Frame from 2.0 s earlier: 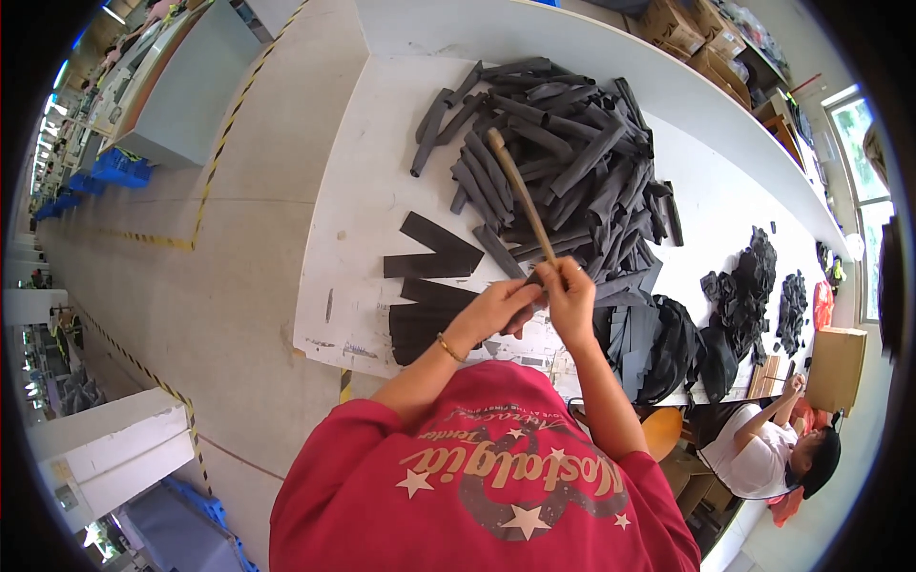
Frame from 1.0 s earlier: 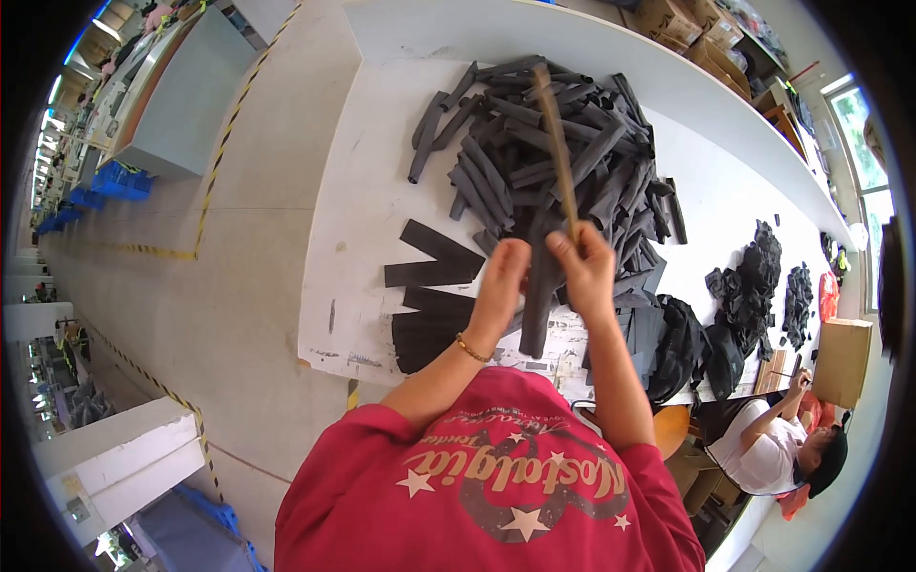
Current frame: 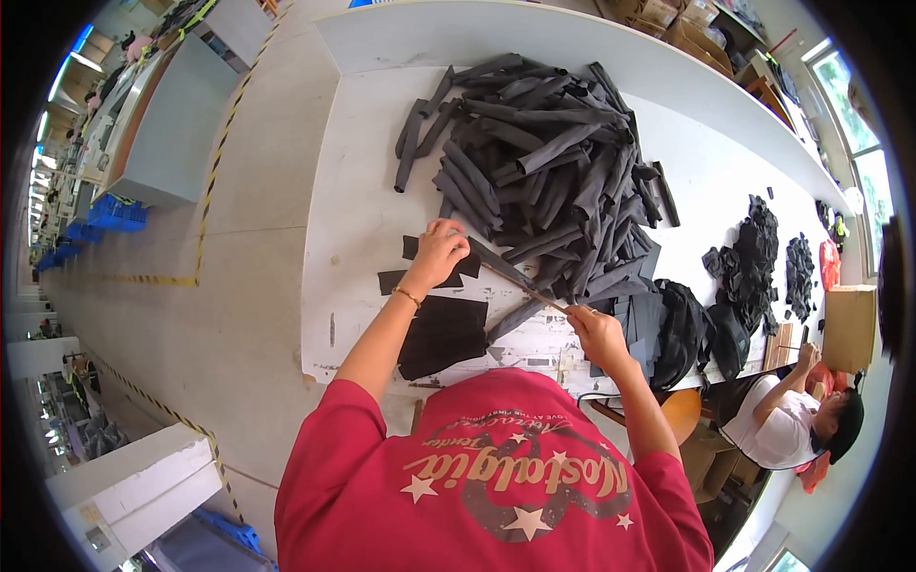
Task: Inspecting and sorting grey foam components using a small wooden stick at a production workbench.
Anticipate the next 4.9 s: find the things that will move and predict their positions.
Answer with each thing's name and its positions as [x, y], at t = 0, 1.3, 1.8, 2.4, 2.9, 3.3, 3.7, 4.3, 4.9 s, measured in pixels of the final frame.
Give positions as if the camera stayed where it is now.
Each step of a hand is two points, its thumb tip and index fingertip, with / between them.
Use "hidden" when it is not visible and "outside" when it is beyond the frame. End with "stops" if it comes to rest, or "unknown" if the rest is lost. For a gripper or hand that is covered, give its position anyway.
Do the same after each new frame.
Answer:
wooden stick: [532, 292] [522, 319] [517, 310] [500, 331] [494, 332] [497, 234] [521, 220] [608, 116] [497, 195]
dark grey fabric sleeve: [441, 256] [397, 234] [448, 253] [465, 296] [455, 294] [477, 276] [497, 305] [552, 241] [510, 300]
left hand: [466, 252]/[462, 251] [353, 201]/[371, 200] [421, 216]/[432, 218] [430, 233]/[443, 238] [442, 237]/[442, 258] [443, 232]/[451, 238] [405, 234]/[425, 229] [496, 291]/[502, 305] [489, 236]/[503, 243]
right hand: [572, 319]/[570, 313] [560, 369]/[560, 368] [545, 345]/[544, 345] [521, 359]/[523, 361] [538, 373]/[541, 376] [518, 318]/[526, 307] [528, 317]/[530, 315] [607, 201]/[601, 220] [515, 266]/[518, 268]

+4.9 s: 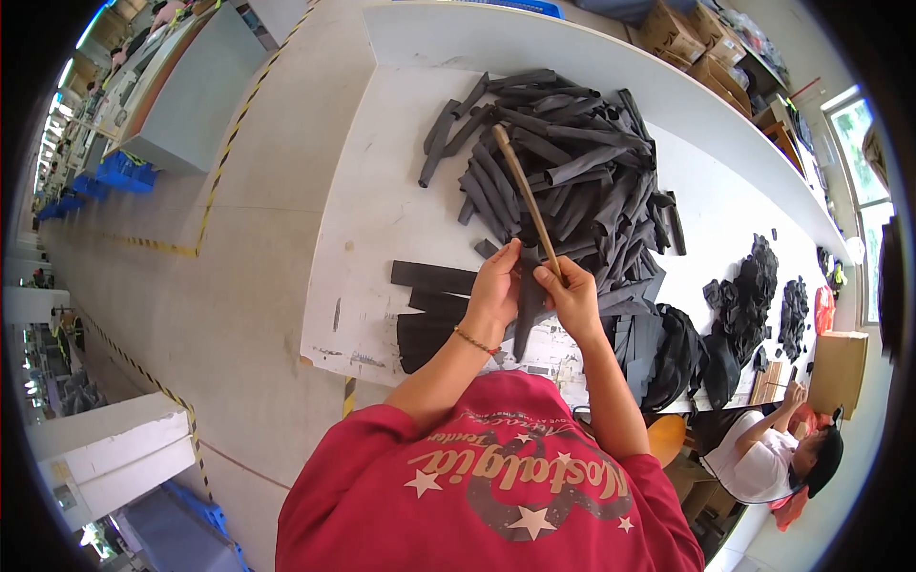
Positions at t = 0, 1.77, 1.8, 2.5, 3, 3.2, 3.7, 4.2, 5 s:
wooden stick: [528, 200] [484, 280] [483, 281] [500, 334] [537, 322] [522, 338] [510, 226] [622, 187] [601, 171]
dark grey fabric sleeve: [434, 277] [465, 283] [468, 280] [476, 301] [497, 265] [489, 278] [518, 280] [615, 292] [619, 258]
left hand: [516, 239]/[528, 247] [468, 267]/[473, 264] [472, 269]/[483, 267] [448, 249]/[454, 256] [455, 238]/[482, 258] [486, 236]/[502, 246] [497, 238]/[498, 245] [568, 299]/[561, 319] [578, 233]/[575, 227]
right hand: [537, 271]/[538, 273] [516, 320]/[510, 303] [514, 317]/[510, 300] [529, 371]/[530, 379] [580, 370]/[578, 380] [571, 385]/[571, 394] [524, 300]/[531, 293] [602, 271]/[603, 277] [588, 252]/[596, 251]

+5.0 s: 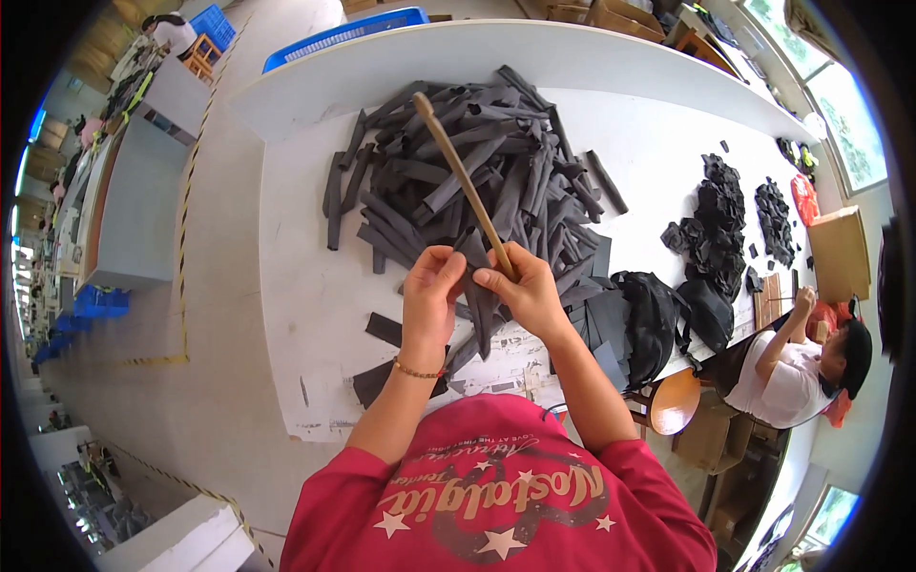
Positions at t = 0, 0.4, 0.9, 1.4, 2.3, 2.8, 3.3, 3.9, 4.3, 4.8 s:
wooden stick: [465, 183] [416, 232] [463, 215] [483, 329] [449, 371] [449, 364] [456, 366] [383, 308] [450, 260] [451, 248]
dark grey fabric sleeve: [477, 293] [441, 329] hidden hidden hidden hidden hidden hidden hidden hidden
dark grey fabric sleeve: [391, 332] [391, 332] [403, 336] [403, 321] [391, 339] [393, 327] [401, 325] [435, 338] [461, 362] [448, 344]
left hand: [460, 260]/[457, 254] [430, 257]/[434, 274] [440, 338]/[439, 333] [423, 314]/[422, 309] [346, 296]/[359, 296] [385, 290]/[396, 292] [388, 286]/[401, 290] [426, 286]/[433, 299] [391, 297]/[416, 285] [430, 317]/[435, 317]
right hand: [478, 276]/[490, 269] [447, 308]/[462, 305] [516, 272]/[509, 265] [536, 345]/[532, 336] [488, 401]/[497, 403] [497, 401]/[505, 403] [506, 406]/[509, 408] [443, 351]/[443, 345] [475, 344]/[475, 353] [456, 331]/[469, 337]

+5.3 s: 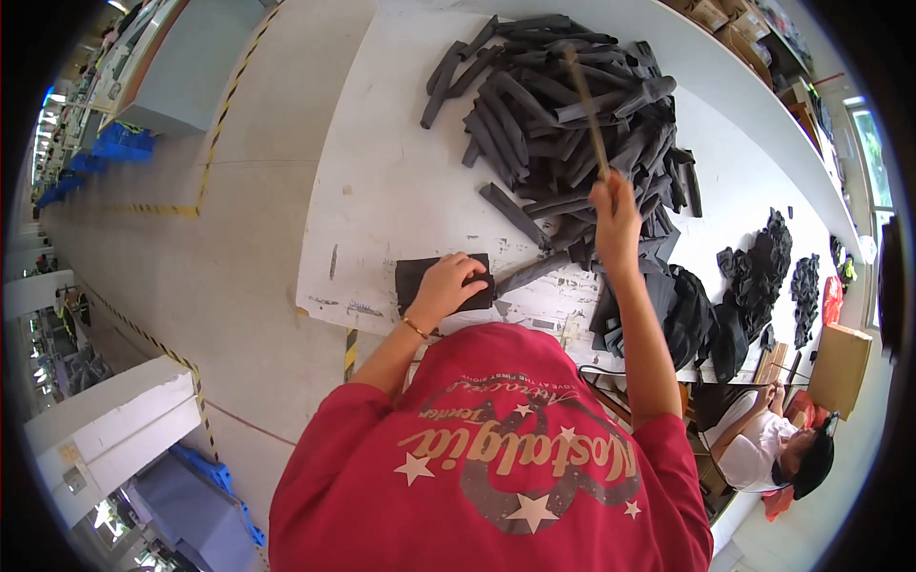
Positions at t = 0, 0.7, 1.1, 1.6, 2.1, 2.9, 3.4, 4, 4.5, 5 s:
wooden stick: [588, 112] [545, 295] [530, 292] [510, 288] [538, 319] [503, 166] [596, 96] [696, 114] [574, 116] [563, 140]
dark grey fabric sleeve: [441, 269] [446, 269] [485, 250] [469, 244] [478, 257] [529, 241] [559, 224] [507, 222] [524, 229] [511, 242]
left hand: [483, 286]/[478, 275] [477, 279]/[479, 272] [512, 256]/[504, 227] [467, 218]/[479, 219] [451, 183]/[466, 189] [528, 222]/[533, 223] [502, 200]/[517, 200] [491, 213]/[492, 217] [523, 249]/[529, 257] [509, 260]/[515, 265]
right hand: [601, 185]/[606, 176] [593, 318]/[591, 312] [533, 286]/[526, 277] [517, 304]/[512, 300] [582, 380]/[584, 385] [534, 236]/[538, 237] [585, 188]/[582, 199] [628, 187]/[623, 179] [536, 196]/[543, 190] [540, 221]/[559, 212]

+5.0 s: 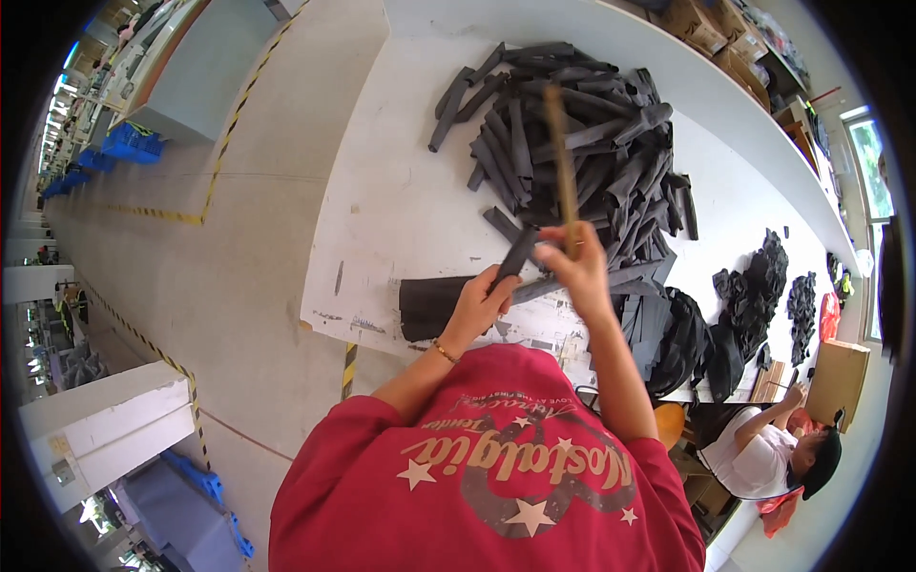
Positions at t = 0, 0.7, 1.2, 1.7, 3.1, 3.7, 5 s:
wooden stick: [563, 164] [596, 154] [549, 311] [530, 304] [519, 280] [526, 275] [520, 290]
dark grey fabric sleeve: [514, 260] [529, 217] stops
dark grey fabric sleeve: [435, 289] [435, 289] [443, 289] [466, 287] [472, 225] [483, 224] [486, 233]
left hand: [511, 280]/[516, 284] [515, 244]/[500, 236] [476, 292]/[472, 290] [506, 291]/[501, 289] [481, 226]/[490, 226] [493, 229]/[501, 231] [471, 219]/[500, 225]
right hand: [541, 242]/[559, 233] [581, 224]/[586, 225] [596, 331]/[595, 325] [558, 320]/[557, 313] [524, 290]/[528, 273] [524, 285]/[529, 271] [533, 319]/[532, 324]

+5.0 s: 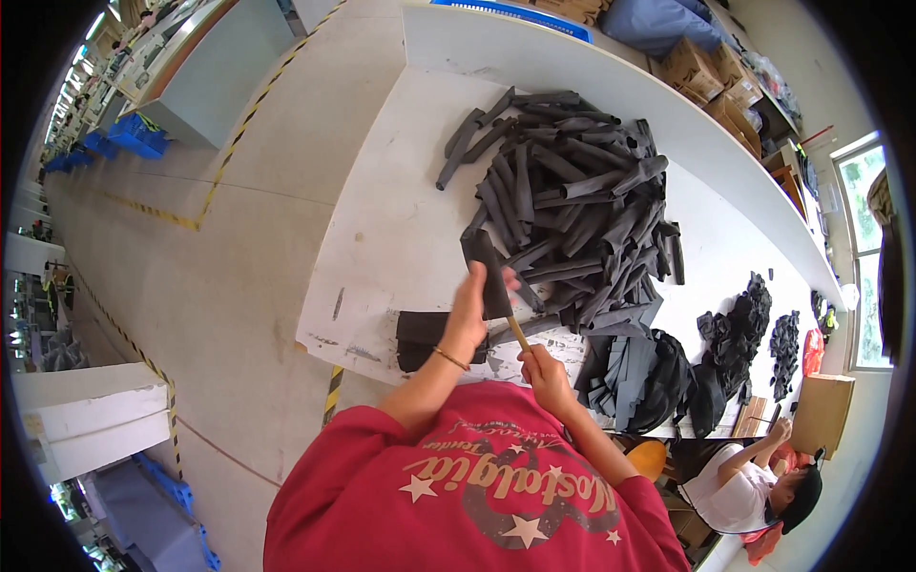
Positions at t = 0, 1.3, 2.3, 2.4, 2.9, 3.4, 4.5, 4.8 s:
wooden stick: [515, 329] [533, 224] [566, 166] [559, 176] [530, 222] [550, 253] [541, 331] [543, 332]
dark grey fabric sleeve: [488, 273] [506, 299] [556, 294] [539, 297] [513, 306] [574, 243] stops
dark grey fabric sleeve: hidden [434, 323] [434, 323] [434, 323] [434, 323] [442, 321] [456, 300] [463, 300]
left hand: [475, 259]/[500, 266] [450, 240]/[467, 253] [509, 263]/[521, 266] [539, 276]/[543, 275] [492, 227]/[505, 237] [476, 334]/[475, 323] [478, 300]/[478, 297] [481, 303]/[482, 298]
right hand: [526, 358]/[524, 361] [530, 306]/[534, 282] [576, 252]/[586, 276] [560, 268]/[563, 271] [531, 298]/[535, 297] [583, 309]/[584, 300] [595, 358]/[593, 351] [597, 356]/[595, 348]

